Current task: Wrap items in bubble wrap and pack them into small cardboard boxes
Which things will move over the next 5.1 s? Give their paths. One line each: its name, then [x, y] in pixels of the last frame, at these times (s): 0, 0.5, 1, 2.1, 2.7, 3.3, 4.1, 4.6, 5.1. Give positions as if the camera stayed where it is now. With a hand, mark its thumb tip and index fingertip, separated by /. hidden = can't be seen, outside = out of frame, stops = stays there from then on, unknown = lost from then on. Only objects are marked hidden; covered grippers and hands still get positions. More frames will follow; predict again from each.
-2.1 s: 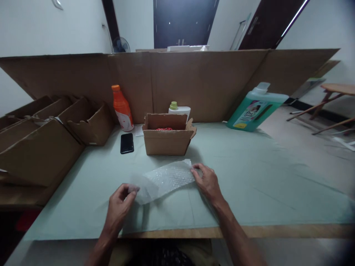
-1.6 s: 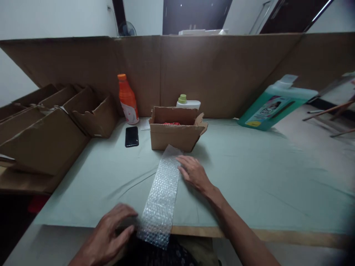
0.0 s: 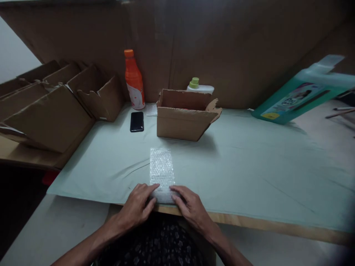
small cardboard box with red packet: [186, 116] [186, 116] [186, 116] [186, 116] [191, 131] [182, 131] [199, 146] [91, 135] [82, 127]
long bubble wrap strip: [163, 177] [163, 181] [163, 183] [188, 188] [234, 99] [199, 135] [211, 138] [101, 119] [89, 109]
left hand: [153, 199]/[160, 186] [154, 195]/[161, 186] [155, 188]/[159, 178] [175, 165]/[181, 140] [175, 134]/[184, 135] [166, 151]/[177, 137] [175, 168]/[160, 145] [90, 158]/[73, 155] unknown
right hand: [175, 196]/[169, 190] [173, 193]/[167, 186] [168, 189]/[163, 182] [195, 182]/[194, 183] [248, 98]/[253, 94] [213, 130]/[214, 136] unknown

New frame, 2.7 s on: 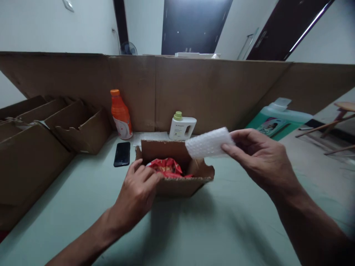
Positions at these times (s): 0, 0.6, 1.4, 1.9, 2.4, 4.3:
small cardboard box with red packet: [172, 173] [160, 181] [183, 189] [57, 179] [50, 165] [44, 164]
long bubble wrap strip: [209, 143] [183, 175] [194, 178] [67, 157] [59, 143] [27, 137]
left hand: [154, 179]/[164, 179] [143, 205]/[152, 192] [158, 218]/[141, 185] [48, 212]/[23, 209] unknown
right hand: [220, 145]/[225, 140] [195, 171]/[196, 176] unknown

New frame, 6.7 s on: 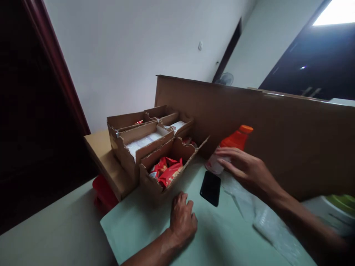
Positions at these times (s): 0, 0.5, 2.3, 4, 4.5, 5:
bubble wrap sheet: [144, 143] hidden [253, 211] stops

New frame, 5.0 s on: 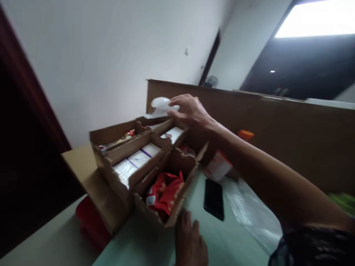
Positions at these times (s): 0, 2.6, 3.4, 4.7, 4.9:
bubble wrap sheet: [252, 211] [252, 211] [252, 211] [261, 232] [265, 236]
curled bubble wrap piece: [160, 108] hidden [263, 199] [267, 205] [267, 205]
clear bubble wrap strip: hidden [142, 129] [233, 192] [238, 190] [238, 190]
left hand: [194, 234]/[196, 220] [195, 236]/[198, 222] [196, 237]/[193, 224] [256, 219]/[256, 205] [266, 217]/[261, 205]
right hand: [168, 111]/[166, 109] [122, 118]/[124, 113] [325, 253]/[308, 238] [275, 239]/[265, 222] [279, 248]/[268, 228]

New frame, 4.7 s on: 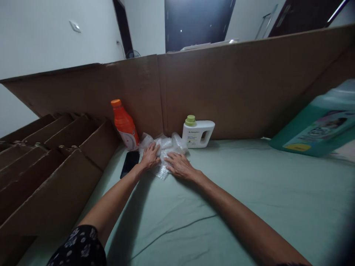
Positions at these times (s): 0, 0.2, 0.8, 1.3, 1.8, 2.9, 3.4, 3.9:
small cardboard box with red packet: [51, 197] [51, 197] [51, 197] outside [76, 250] [188, 183] [187, 186] [184, 188]
curled bubble wrap piece: [164, 144] [163, 145] [149, 144] stops
left hand: [160, 158]/[160, 148] [161, 153]/[160, 146] [18, 230]/[3, 221] outside outside [164, 208]/[160, 192] [154, 214]/[152, 192] [158, 221]/[154, 200]
right hand: [165, 164]/[162, 157] [168, 168]/[163, 160] [157, 189]/[155, 182] [121, 234]/[118, 216] outside/[126, 233] [216, 212]/[212, 197] [206, 209]/[207, 200] [211, 219]/[208, 204]

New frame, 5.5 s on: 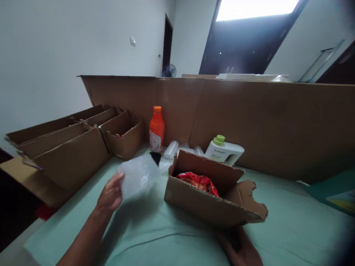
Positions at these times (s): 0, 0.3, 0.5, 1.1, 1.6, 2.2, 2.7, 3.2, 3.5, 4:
small cardboard box with red packet: [207, 192] [207, 192] [207, 192] [207, 192] [202, 192] [198, 178] stops
clear bubble wrap strip: [139, 177] [128, 251] outside outside outside outside outside outside outside outside
left hand: [127, 169]/[131, 169] [119, 234]/[131, 224] outside outside [174, 198]/[171, 180] outside outside outside/[165, 255] outside outside/[171, 261]
right hand: [220, 227]/[222, 216] outside/[226, 247] outside outside [223, 221]/[220, 204] outside [213, 250]/[204, 227] outside outside outside

